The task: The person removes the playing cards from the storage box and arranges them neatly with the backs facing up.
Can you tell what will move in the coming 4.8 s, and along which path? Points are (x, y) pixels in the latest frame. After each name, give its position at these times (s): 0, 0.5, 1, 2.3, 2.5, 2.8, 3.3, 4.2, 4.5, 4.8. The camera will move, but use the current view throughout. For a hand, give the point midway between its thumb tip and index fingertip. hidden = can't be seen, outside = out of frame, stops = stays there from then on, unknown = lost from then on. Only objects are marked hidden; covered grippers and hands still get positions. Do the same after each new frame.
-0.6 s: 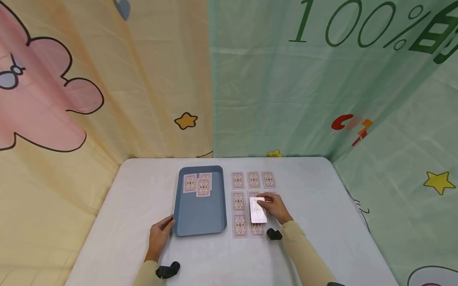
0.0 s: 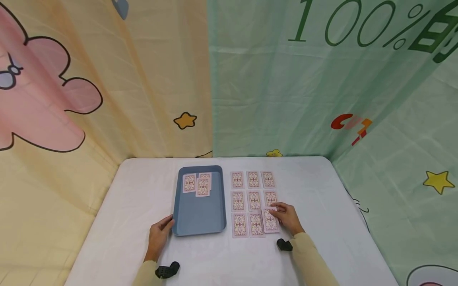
right hand: (269, 210) (271, 214) (272, 215) (252, 203) (245, 199) (234, 193) (216, 185) (197, 178) (193, 178) (190, 179)

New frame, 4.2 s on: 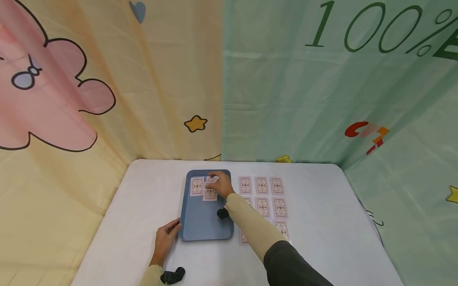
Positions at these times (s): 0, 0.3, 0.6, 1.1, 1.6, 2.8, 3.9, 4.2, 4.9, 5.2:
pink-backed playing card: (197, 186) (197, 186) (197, 186) (197, 186) (195, 190) (193, 195) (214, 188) (222, 189) (245, 187) (253, 186)
right hand: (205, 181) (201, 181) (198, 182) (196, 184) (195, 187) (191, 187) (212, 179) (220, 179) (242, 178) (251, 176)

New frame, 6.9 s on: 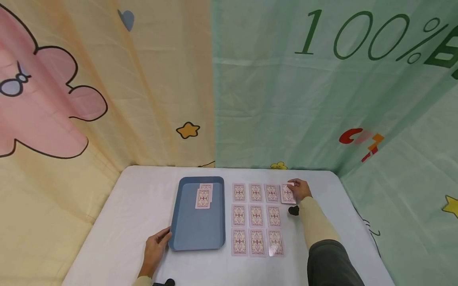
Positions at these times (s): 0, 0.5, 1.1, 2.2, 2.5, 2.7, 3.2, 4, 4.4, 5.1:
right hand: (288, 185) (287, 186) (287, 186) (258, 182) (245, 183) (238, 184) (218, 185) (200, 191) (201, 193) (200, 197)

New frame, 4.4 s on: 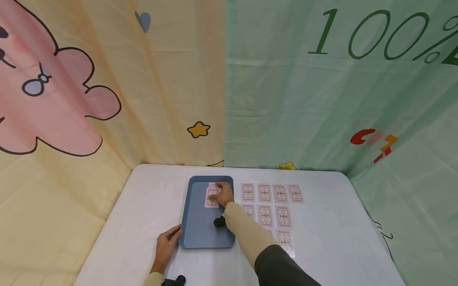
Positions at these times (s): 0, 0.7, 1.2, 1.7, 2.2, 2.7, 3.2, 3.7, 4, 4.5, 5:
pink-backed playing card: (212, 198) (211, 199) (210, 199) (210, 199) (217, 202) (231, 203) (247, 202) (262, 202) (274, 204) (293, 207) (301, 214)
right hand: (210, 192) (210, 196) (208, 195) (209, 192) (214, 194) (227, 194) (244, 192) (260, 193) (273, 195) (293, 198) (300, 206)

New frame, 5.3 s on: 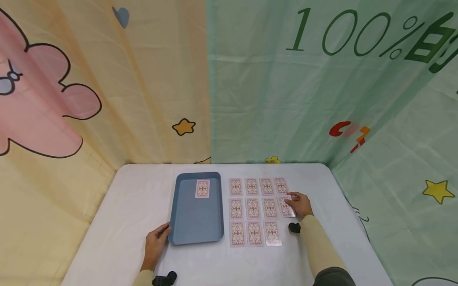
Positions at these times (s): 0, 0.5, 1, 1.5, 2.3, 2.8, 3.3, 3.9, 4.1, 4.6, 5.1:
right hand: (286, 199) (287, 200) (280, 195) (263, 189) (232, 183) (217, 184) (208, 184) (201, 183) (200, 183) (200, 183) (200, 189)

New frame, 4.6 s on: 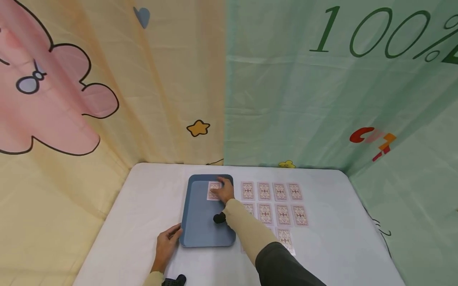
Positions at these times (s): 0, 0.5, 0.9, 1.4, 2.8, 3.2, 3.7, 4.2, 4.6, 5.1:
pink-backed playing card: (214, 191) (213, 195) (211, 198) (209, 202) (232, 208) (244, 212) (261, 216) (278, 222) (292, 230) (305, 242)
right hand: (213, 185) (211, 191) (209, 195) (208, 196) (229, 199) (242, 202) (258, 205) (275, 213) (289, 220) (302, 230)

